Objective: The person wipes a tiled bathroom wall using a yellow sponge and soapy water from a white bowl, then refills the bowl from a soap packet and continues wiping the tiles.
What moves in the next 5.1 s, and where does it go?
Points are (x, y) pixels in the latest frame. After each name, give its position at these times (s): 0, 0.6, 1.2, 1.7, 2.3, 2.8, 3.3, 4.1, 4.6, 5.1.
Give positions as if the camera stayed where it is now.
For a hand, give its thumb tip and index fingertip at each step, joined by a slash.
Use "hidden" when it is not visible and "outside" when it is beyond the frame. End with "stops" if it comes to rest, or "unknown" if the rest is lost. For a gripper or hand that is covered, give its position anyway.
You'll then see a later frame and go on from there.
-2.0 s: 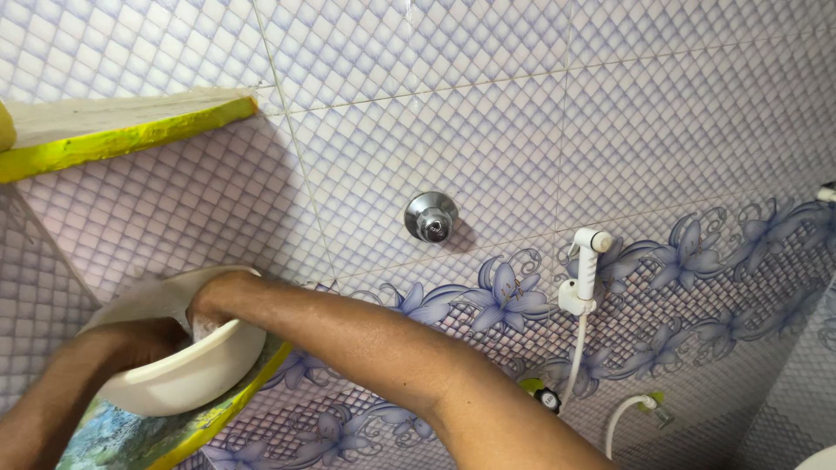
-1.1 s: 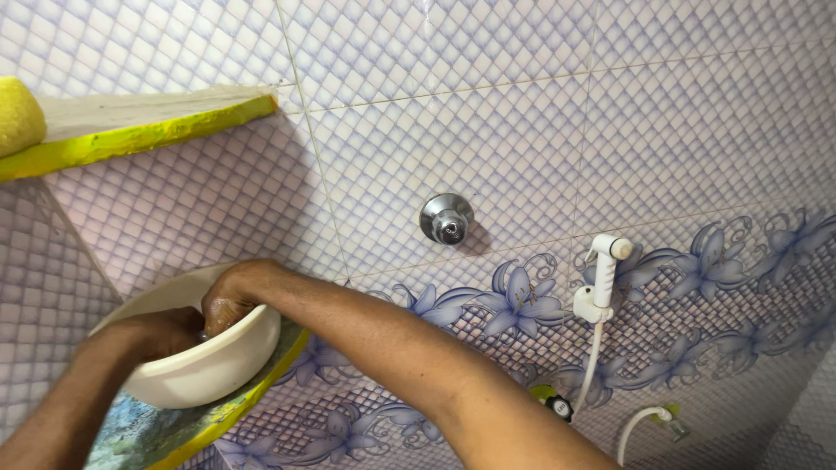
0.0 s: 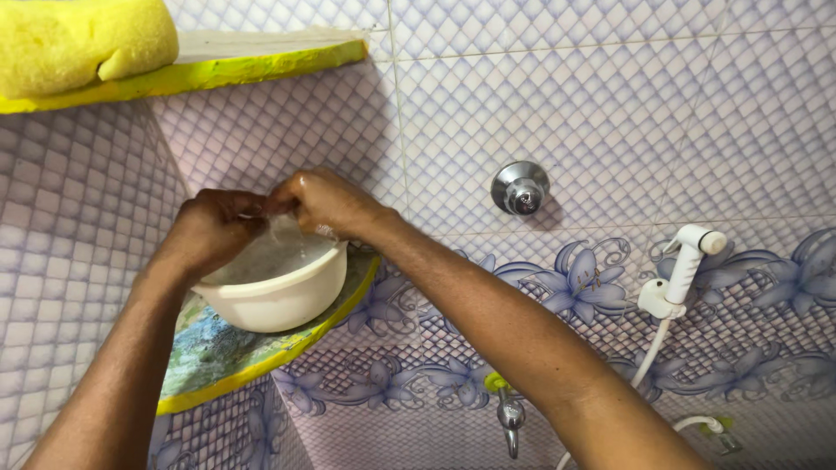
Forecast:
yellow sponge: (81, 43) (81, 43) (41, 40) (261, 115) (267, 189) (270, 221) (282, 213) (257, 197) (271, 166) (612, 42)
left hand: (263, 229)/(268, 216) (264, 213)/(275, 196) (275, 236)/(278, 217) (231, 184)/(260, 181) (283, 233)/(277, 222) (250, 217)/(243, 195) (277, 219)/(247, 170) (267, 213)/(255, 204) (249, 213)/(230, 166) (423, 193)/(430, 148)
right hand: (294, 223)/(263, 208) (227, 111)/(211, 67) (32, 65)/outside (288, 199)/(289, 158) (300, 272)/(294, 257) (293, 230)/(257, 195) (257, 170)/(252, 184) (262, 207)/(260, 187) (282, 200)/(255, 131) (587, 56)/(620, 23)

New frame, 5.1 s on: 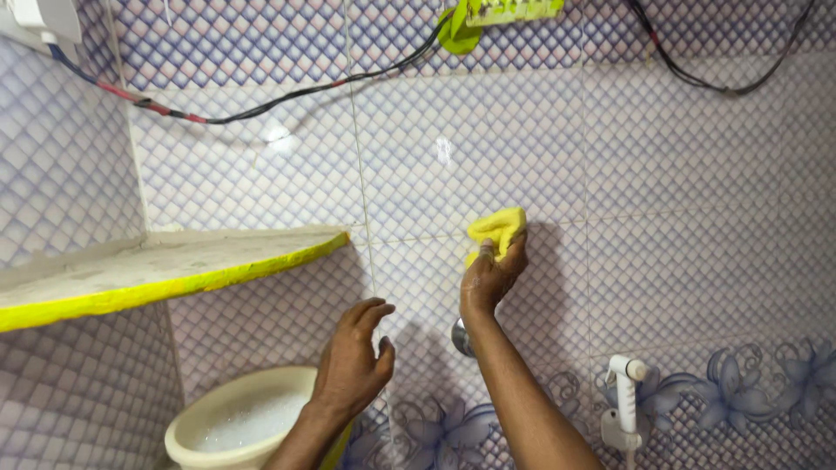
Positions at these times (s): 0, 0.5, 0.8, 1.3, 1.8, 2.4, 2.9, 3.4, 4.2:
yellow sponge: (496, 231) (490, 149) (482, 147) (459, 153) (450, 172) (566, 116) (461, 132) (428, 133) (445, 182)
left hand: (384, 340)/(387, 307) (399, 261)/(391, 225) (412, 230)/(394, 197) (410, 198)/(395, 165) (413, 188)/(398, 158) (413, 195)/(404, 158) (409, 187)/(402, 150) (411, 174)/(382, 146) (410, 180)/(395, 149)
right hand: (483, 240)/(497, 222) (462, 183)/(460, 160) (466, 182)/(449, 160) (438, 182)/(438, 157) (450, 189)/(440, 168) (526, 133)/(530, 108) (470, 138)/(474, 119) (431, 151)/(427, 127) (444, 195)/(450, 177)

